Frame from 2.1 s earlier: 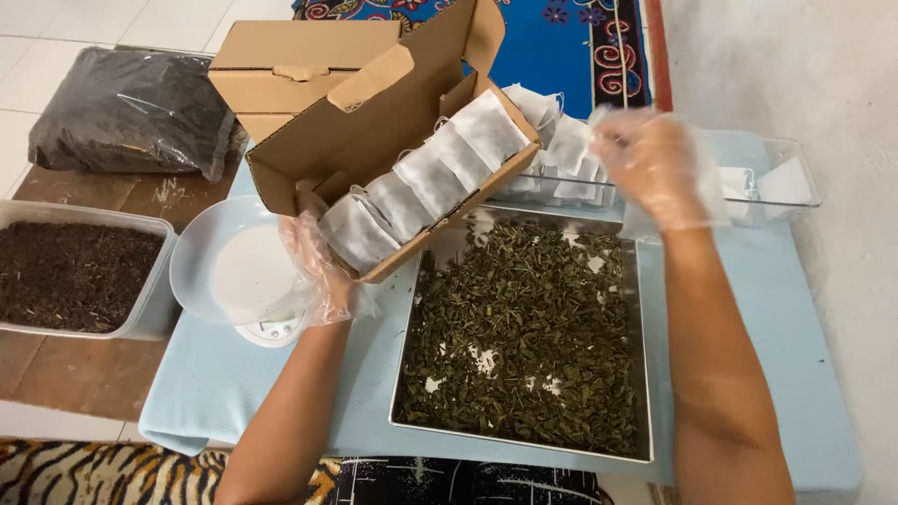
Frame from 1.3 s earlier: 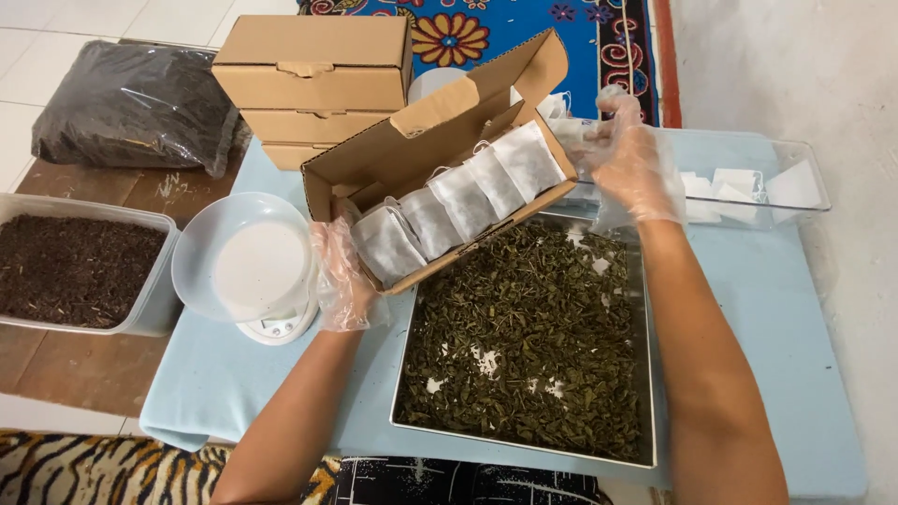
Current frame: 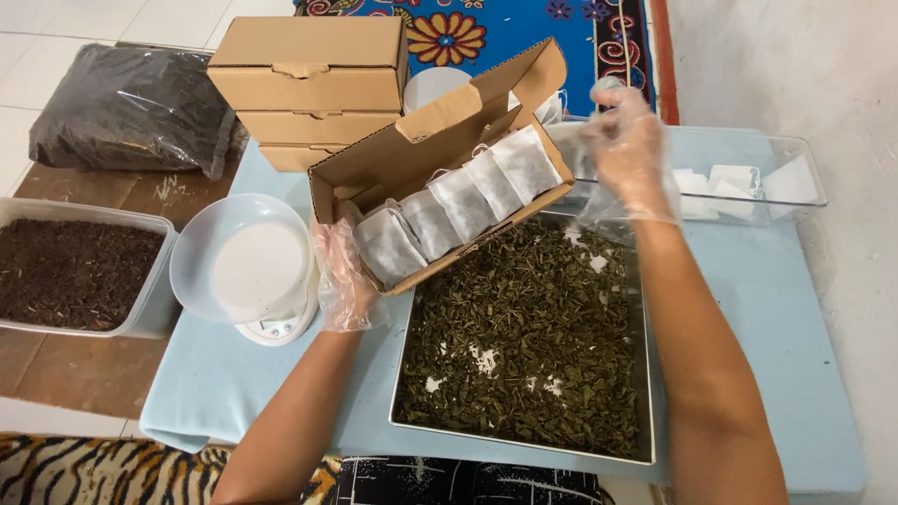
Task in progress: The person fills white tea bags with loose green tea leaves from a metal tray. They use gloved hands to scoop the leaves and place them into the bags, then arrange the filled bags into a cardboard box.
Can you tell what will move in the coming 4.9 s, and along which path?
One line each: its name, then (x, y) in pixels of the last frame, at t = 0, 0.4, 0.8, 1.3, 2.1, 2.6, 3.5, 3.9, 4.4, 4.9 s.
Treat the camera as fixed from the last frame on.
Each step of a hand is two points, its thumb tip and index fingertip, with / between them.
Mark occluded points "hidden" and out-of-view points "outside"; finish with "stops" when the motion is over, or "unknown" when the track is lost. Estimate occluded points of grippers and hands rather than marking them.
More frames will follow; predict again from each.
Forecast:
cardboard box with hinged lid: (439, 177) (444, 176) (446, 185) (459, 189) (410, 154) (432, 168) (454, 191) (387, 148) (420, 158) (473, 197)
white filled tea bag: hidden (626, 90) (452, 233) (445, 238) (414, 204) (426, 213) (439, 231) (392, 198) (416, 208) (451, 239)
white filled tea bag: hidden hidden hidden hidden (579, 158) (607, 119) (485, 208) (436, 164) (460, 179) (495, 221)
white filled tea bag: hidden hidden hidden hidden hidden hidden hidden hidden (607, 145) (543, 210)
left hand: (349, 218)/(336, 194) (355, 222)/(335, 194) (360, 226)/(347, 178) (359, 219)/(371, 191) (319, 195)/(318, 191) (328, 233)/(322, 216) (356, 225)/(352, 190) (309, 192)/(314, 183) (345, 221)/(330, 203) (365, 215)/(371, 188)
right hand: (585, 134)/(595, 94) (668, 89)/(687, 41) (488, 199)/(469, 165) (469, 250)/(449, 227) (595, 167)/(598, 152) (640, 114)/(636, 112) (522, 166)/(526, 145) (610, 153)/(606, 141) (638, 134)/(632, 132) (559, 169)/(534, 178)

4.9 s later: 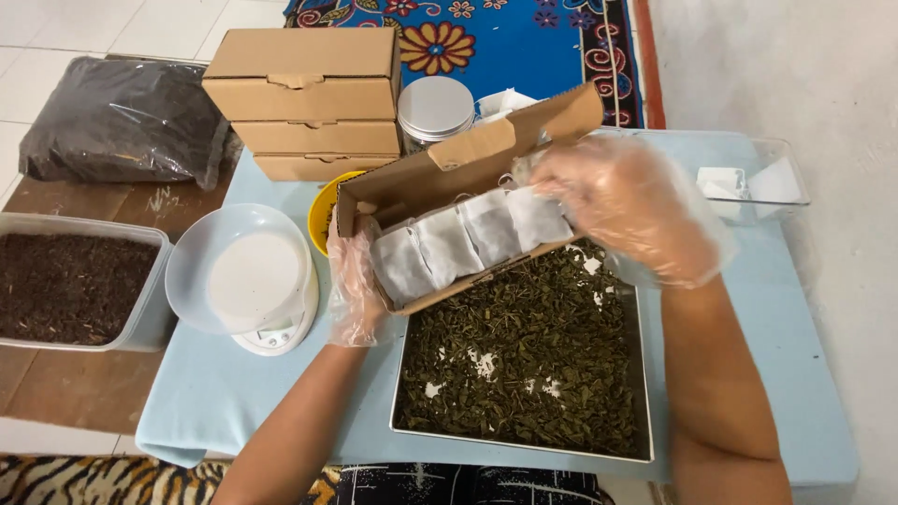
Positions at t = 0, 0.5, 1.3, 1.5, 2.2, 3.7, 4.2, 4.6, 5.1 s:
cardboard box with hinged lid: (467, 202) (462, 198) (397, 158) (396, 158) (457, 197) (457, 193) (483, 186) (466, 173) (438, 152)
white filled tea bag: (446, 244) (443, 242) (400, 211) (399, 211) (436, 236) (425, 236) (437, 206) (420, 203) (410, 196)
white filled tea bag: (490, 226) (484, 224) (439, 186) (438, 186) (478, 219) (466, 226) (479, 197) (464, 192) (449, 182)
white filled tea bag: (537, 215) (525, 204) (476, 156) (476, 157) (510, 204) (501, 213) (516, 186) (502, 181) (485, 167)
white filled tea bag: hidden hidden (559, 165) (562, 159) (543, 191) (547, 202) (563, 177) (552, 167) (538, 148)
left hand: (361, 222)/(366, 195) (357, 214)/(368, 193) (312, 199)/(305, 184) (314, 205)/(301, 185) (350, 226)/(359, 189) (342, 219)/(370, 202) (432, 244)/(347, 177) (410, 237)/(336, 218) (396, 235)/(311, 198)
right hand: (551, 174)/(527, 183) (541, 174)/(518, 142) (564, 163)/(562, 159) (580, 152)/(578, 148) (561, 172)/(537, 156) (671, 297)/(572, 263) (594, 243)/(574, 123) (578, 231)/(571, 72) (575, 225)/(571, 116)

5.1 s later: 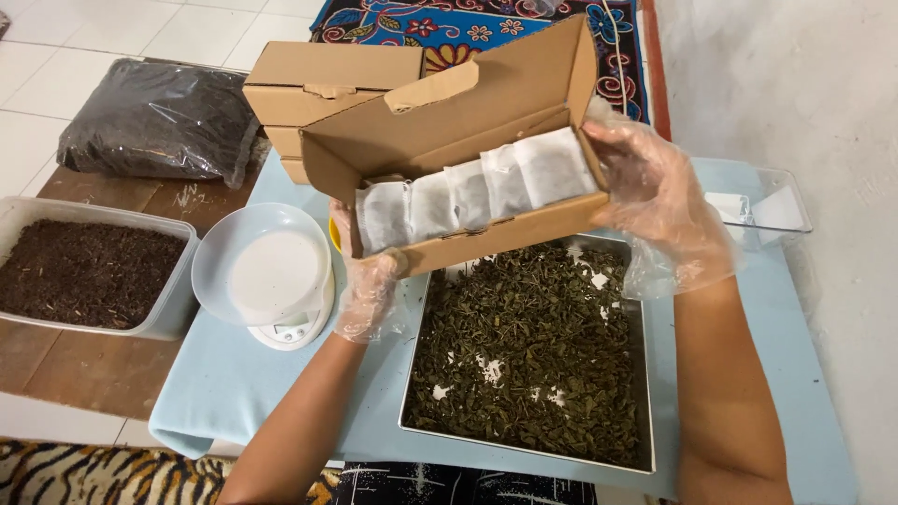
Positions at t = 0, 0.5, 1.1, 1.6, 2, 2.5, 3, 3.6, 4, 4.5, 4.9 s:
cardboard box with hinged lid: (460, 166) (463, 174) (483, 210) (480, 212) (464, 233) (469, 245) (467, 245) (445, 246) (437, 233) (483, 194) (407, 86)
white filled tea bag: (554, 166) (559, 184) hidden hidden hidden hidden hidden hidden hidden hidden hidden
left hand: (412, 243)/(333, 203) (407, 261)/(341, 200) (399, 263)/(370, 177) (347, 194)/(424, 200) (442, 275)/(462, 276) (431, 262)/(476, 262) (464, 316)/(488, 284) (452, 311)/(488, 287) (426, 298)/(434, 304) (363, 215)/(380, 163) (297, 85)/(268, 55)
right hand: (589, 237)/(589, 137) (594, 247)/(604, 154) (594, 245)/(582, 150) (595, 235)/(571, 160) (567, 287)/(530, 198) (510, 273)/(482, 235) (519, 267)/(492, 258) (474, 311)/(450, 251) (534, 286)/(525, 169) (579, 271)/(571, 160) (602, 219)/(648, 80)

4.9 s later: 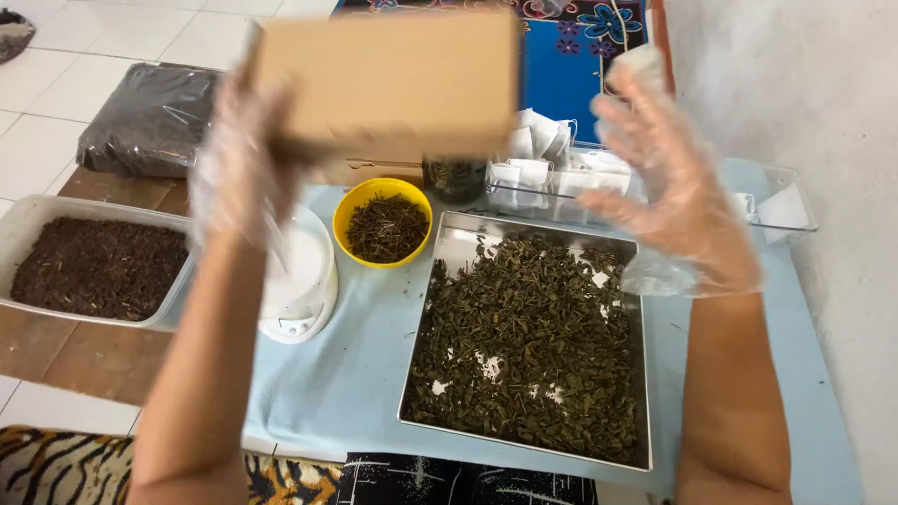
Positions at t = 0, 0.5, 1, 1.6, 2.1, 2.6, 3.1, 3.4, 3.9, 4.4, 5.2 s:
cardboard box with hinged lid: (386, 81) (329, 43) (341, 46) stops
white filled tea bag: hidden hidden hidden hidden hidden (554, 124) (565, 119) (583, 169) hidden hidden hidden
white filled tea bag: hidden hidden hidden hidden hidden hidden (519, 124) (519, 124) (519, 124) (555, 111) (590, 179)
left hand: (285, 83)/(262, 55) (248, 21)/(247, 43) (242, 27)/(245, 53) outside outside (173, 36)/outside (214, 45)/outside (231, 45)/outside (260, 43)/(222, 3) (264, 51)/outside (343, 58)/(310, 27)
right hand: (581, 210)/(622, 73) (618, 183)/(655, 66) (655, 180)/(682, 69) (742, 153)/(791, 57) (705, 148)/(722, 80) (566, 135)/(578, 94) (589, 124)/(587, 116) (599, 160)/(601, 157) (544, 125)/(551, 105) (566, 105)/(565, 97) (574, 255)/(577, 255)

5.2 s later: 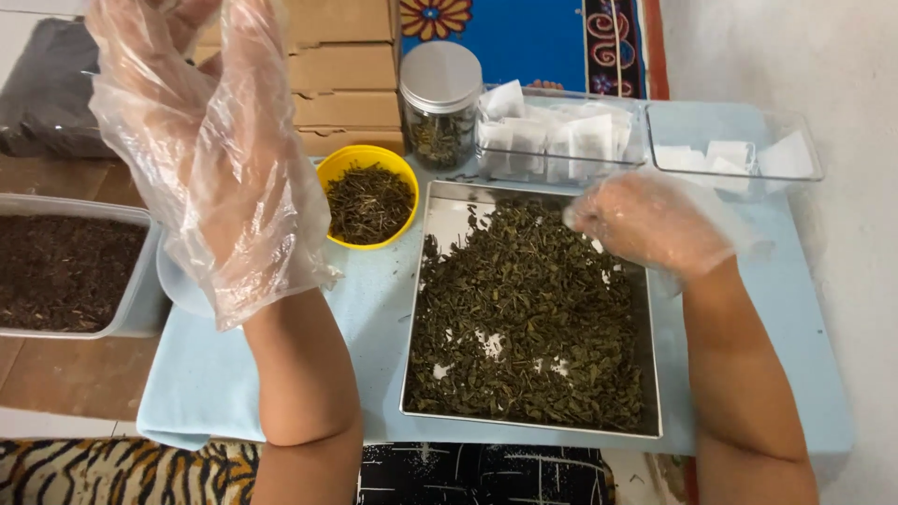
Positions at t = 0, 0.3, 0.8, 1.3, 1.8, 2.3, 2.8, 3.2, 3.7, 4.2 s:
dried tea leaf sprig: hidden hidden hidden (585, 245) (563, 233) (547, 209) hidden hidden hidden hidden
left hand: (284, 13)/outside (373, 54)/(320, 3) (500, 102)/(488, 74) (536, 211)/(524, 223) (565, 249)/(553, 245) (530, 219)/(513, 238) (351, 192)/(335, 208) (448, 206)/(426, 229) (480, 233)/(446, 233) (464, 226)/(431, 236)
right hand: (573, 230)/(575, 229) (592, 272)/(593, 261) (587, 264)/(585, 264) (593, 259)/(580, 255) (569, 240)/(564, 227) (583, 218)/(560, 214) (601, 242)/(583, 234) (587, 268)/(600, 266) (559, 264)/(539, 266) (534, 278)/(513, 280)

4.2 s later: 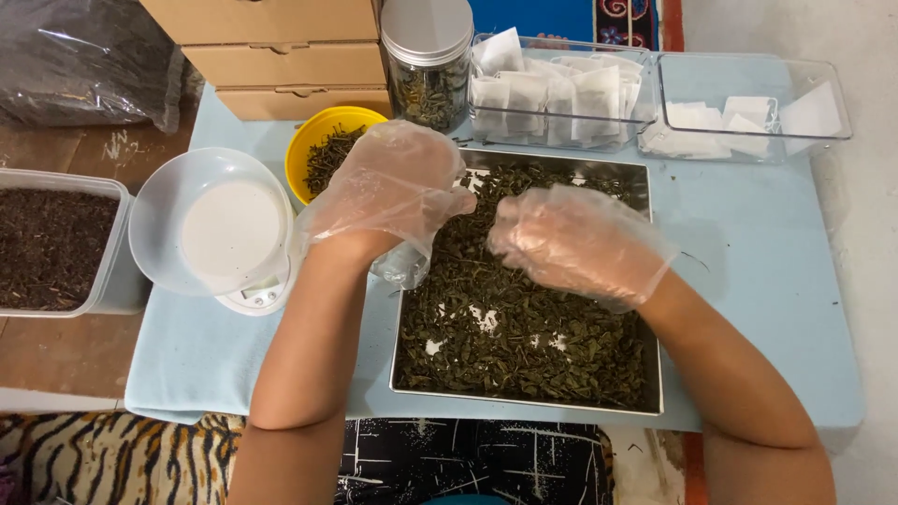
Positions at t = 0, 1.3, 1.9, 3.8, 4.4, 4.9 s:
left hand: (457, 186)/(421, 198) (440, 197)/(426, 212) (503, 224)/(484, 233) (468, 201)/(428, 221) (542, 191)/(527, 224) (332, 149)/(331, 160)
right hand: (533, 243)/(511, 245) (529, 239)/(531, 246) (526, 218)/(525, 217) (512, 271)/(507, 266) (526, 203)/(532, 204) (540, 255)/(526, 253)

